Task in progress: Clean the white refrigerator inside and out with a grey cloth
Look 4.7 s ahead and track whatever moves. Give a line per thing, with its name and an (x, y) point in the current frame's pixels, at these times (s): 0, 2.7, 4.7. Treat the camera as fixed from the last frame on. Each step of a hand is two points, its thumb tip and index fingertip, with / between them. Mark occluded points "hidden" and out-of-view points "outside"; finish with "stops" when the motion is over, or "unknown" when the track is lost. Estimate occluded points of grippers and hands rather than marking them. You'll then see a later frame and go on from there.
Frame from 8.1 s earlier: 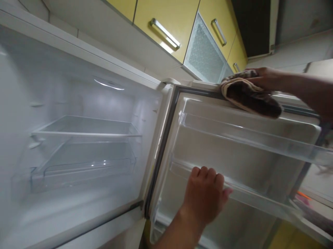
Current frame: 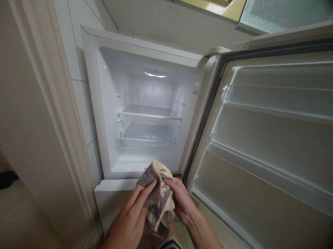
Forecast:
grey patterned cloth: (157, 194) (80, 233) (135, 209)

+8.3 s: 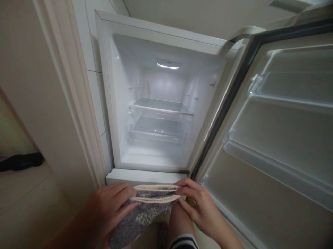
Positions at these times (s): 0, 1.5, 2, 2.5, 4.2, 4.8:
grey patterned cloth: (146, 211) (142, 219) (161, 206) (145, 205) (132, 201) (146, 196)
left hand: (139, 201)/(134, 202) (112, 190)/(118, 187) unknown
right hand: (176, 196)/(172, 200) (171, 196)/(182, 196) (164, 153)/(169, 155) (163, 197)/(167, 171) (162, 213)/(150, 189) (159, 205)/(159, 179)

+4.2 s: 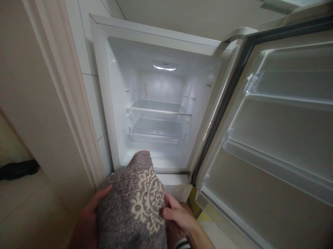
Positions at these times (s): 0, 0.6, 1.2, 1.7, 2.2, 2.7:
grey patterned cloth: (133, 206) (147, 200) (153, 162) (160, 154) (150, 153) (141, 152)
right hand: (164, 217)/(151, 192) (161, 208)/(160, 182) (165, 159)/(164, 153) (148, 155)/(151, 149) unknown

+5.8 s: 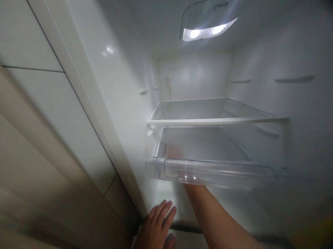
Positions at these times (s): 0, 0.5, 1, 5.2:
left hand: (171, 231)/(176, 209) (165, 229)/(175, 209) (167, 227)/(176, 211) (163, 230)/(176, 212)

